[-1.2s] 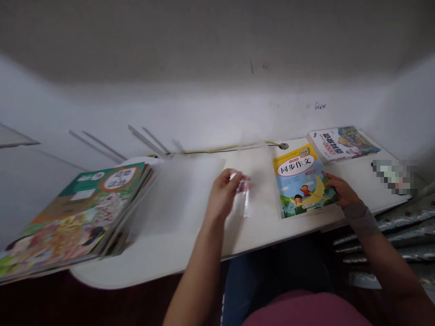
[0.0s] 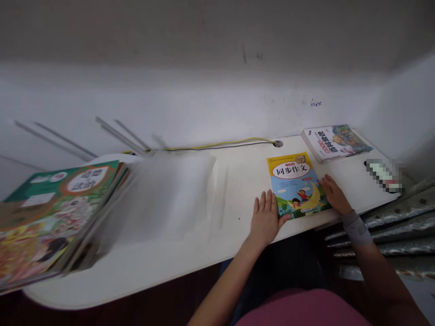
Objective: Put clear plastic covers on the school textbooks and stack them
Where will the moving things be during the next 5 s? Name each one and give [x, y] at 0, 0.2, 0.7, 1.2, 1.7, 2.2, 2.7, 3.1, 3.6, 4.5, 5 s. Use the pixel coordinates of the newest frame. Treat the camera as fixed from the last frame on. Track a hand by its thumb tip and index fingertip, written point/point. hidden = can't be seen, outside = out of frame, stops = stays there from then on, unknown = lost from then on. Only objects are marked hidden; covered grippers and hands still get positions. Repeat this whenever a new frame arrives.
yellow and blue workbook: [297, 185] [297, 185] [297, 185] [291, 183] [290, 184] [285, 186] [288, 187] [288, 188] [286, 190] [282, 192] [281, 193]
right hand: [322, 184]/[317, 180] [322, 184]/[316, 181] [324, 182]/[317, 180] [285, 193]/[275, 180] [254, 200]/[249, 188] [249, 179]/[248, 160] [253, 168]/[256, 156] [253, 171]/[256, 160] [246, 171]/[249, 161] [263, 197]/[266, 176] [257, 201]/[263, 180]

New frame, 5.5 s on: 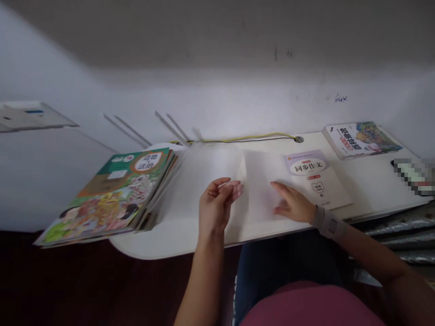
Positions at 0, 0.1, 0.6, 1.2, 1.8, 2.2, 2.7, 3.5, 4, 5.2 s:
yellow and blue workbook: [296, 184] [297, 182] [313, 182] [304, 187] [294, 180] [295, 181] [294, 179] [295, 183] [294, 182] [297, 150]
clear plastic book cover: [285, 185] [278, 183] [315, 181] [303, 184] [293, 178] [294, 178] [292, 179] [294, 183] [293, 182] [296, 150]
left hand: [235, 183]/[231, 180] [243, 177]/[238, 169] [314, 183]/[303, 166] [282, 169]/[274, 169] [263, 159]/[262, 159] [259, 159]/[259, 160] [263, 157]/[261, 158] [294, 170]/[290, 160] [270, 165]/[267, 163] [255, 159]/[253, 159]
right hand: [270, 214]/[269, 183] [268, 226]/[272, 183] [342, 189]/[341, 181] [326, 170]/[324, 174] [311, 158]/[309, 160] [313, 154]/[310, 148] [303, 157]/[303, 158] [294, 160]/[297, 158] [313, 165]/[313, 157] [316, 163]/[312, 160]

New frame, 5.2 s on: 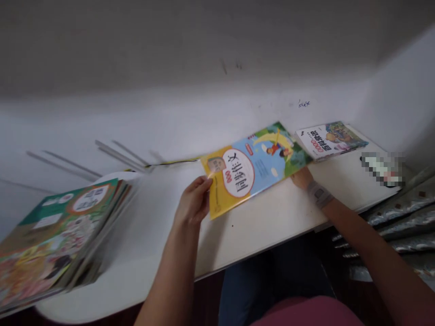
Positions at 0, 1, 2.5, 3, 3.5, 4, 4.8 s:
yellow and blue workbook: [253, 167] [328, 134] [309, 145] stops
clear plastic book cover: [253, 167] [328, 134] [309, 145] stops
clear plastic book cover: hidden hidden hidden [223, 211] [263, 203] [259, 203] [259, 203]
green illustrated textbook: [51, 237] [51, 237] [51, 237] [51, 237] [51, 237] [67, 238] [71, 237]
left hand: [215, 180]/[213, 180] [305, 131]/[303, 133] unknown
right hand: [290, 171]/[287, 167] [289, 173]/[286, 169] [251, 212]/[251, 187] [258, 222]/[250, 205] [291, 217]/[284, 203] [270, 227]/[264, 212] [272, 227]/[267, 213]

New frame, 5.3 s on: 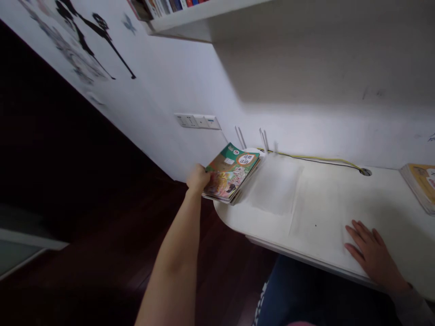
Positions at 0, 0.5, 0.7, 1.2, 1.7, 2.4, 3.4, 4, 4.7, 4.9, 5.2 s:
green illustrated textbook: [230, 171] [284, 181] [332, 190] [377, 206] [328, 207] [319, 207] [313, 205] [325, 206] [326, 206] [327, 207] [330, 209]
right hand: [348, 246]/[346, 229] [345, 239]/[347, 213] [360, 236]/[355, 205] [384, 195]/[382, 194] [311, 200]/[305, 186] [295, 205]/[294, 205] [310, 230]/[307, 230] [370, 250]/[372, 239] [377, 252]/[378, 230] [376, 252]/[378, 231] [373, 252]/[371, 232]

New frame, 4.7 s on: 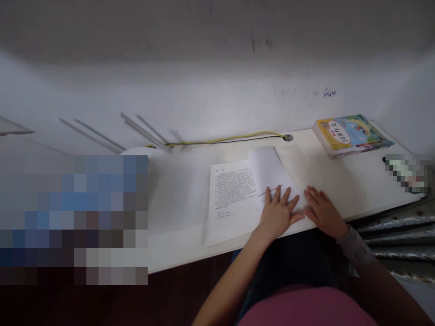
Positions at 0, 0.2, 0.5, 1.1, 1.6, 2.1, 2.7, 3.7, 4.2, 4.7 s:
green illustrated textbook: [250, 194] [251, 194] [253, 195] [253, 194] [253, 195] [256, 192] [257, 194] [263, 191] [266, 191] [266, 188]
left hand: [304, 217]/[299, 196] [305, 220]/[302, 199] [306, 225]/[300, 200] [292, 180]/[285, 164] [292, 181]/[288, 162] [291, 204]/[284, 180] [299, 206]/[291, 185] [306, 208]/[299, 176] [308, 208]/[305, 174] [225, 191]/[213, 184]
right hand: [305, 211]/[303, 192] [304, 211]/[303, 192] [303, 212]/[299, 195] [302, 211]/[298, 197] [303, 212]/[298, 197] [308, 201]/[306, 183] [308, 200]/[308, 180] [308, 201]/[307, 180] [308, 201]/[306, 180] [297, 203]/[294, 185]

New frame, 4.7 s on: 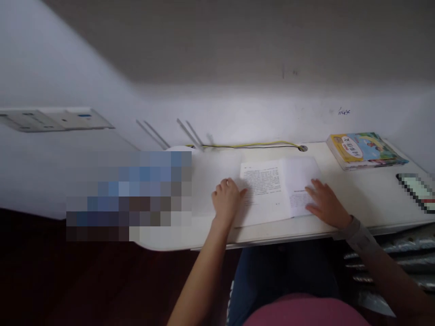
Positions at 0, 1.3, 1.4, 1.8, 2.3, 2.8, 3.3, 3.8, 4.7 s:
clear plastic book cover: [282, 193] [266, 191] [268, 191] [280, 189] stops
green illustrated textbook: [280, 190] [290, 180] [305, 175] [307, 188] [310, 188] [311, 187] [306, 188] [301, 189] [303, 190]
left hand: [246, 189]/[236, 182] [239, 185]/[240, 188] [234, 190]/[232, 188] [255, 190]/[251, 180] [296, 208]/[284, 191] [298, 208]/[286, 192] [269, 204]/[268, 191] [261, 202]/[254, 188] [264, 206]/[259, 192]
right hand: [308, 207]/[306, 190] [293, 178]/[288, 168] [316, 173]/[312, 168] [325, 188]/[322, 182] [340, 184]/[337, 180] [335, 189]/[330, 182] [281, 206]/[277, 189] [269, 208]/[267, 193] [270, 175]/[274, 161]

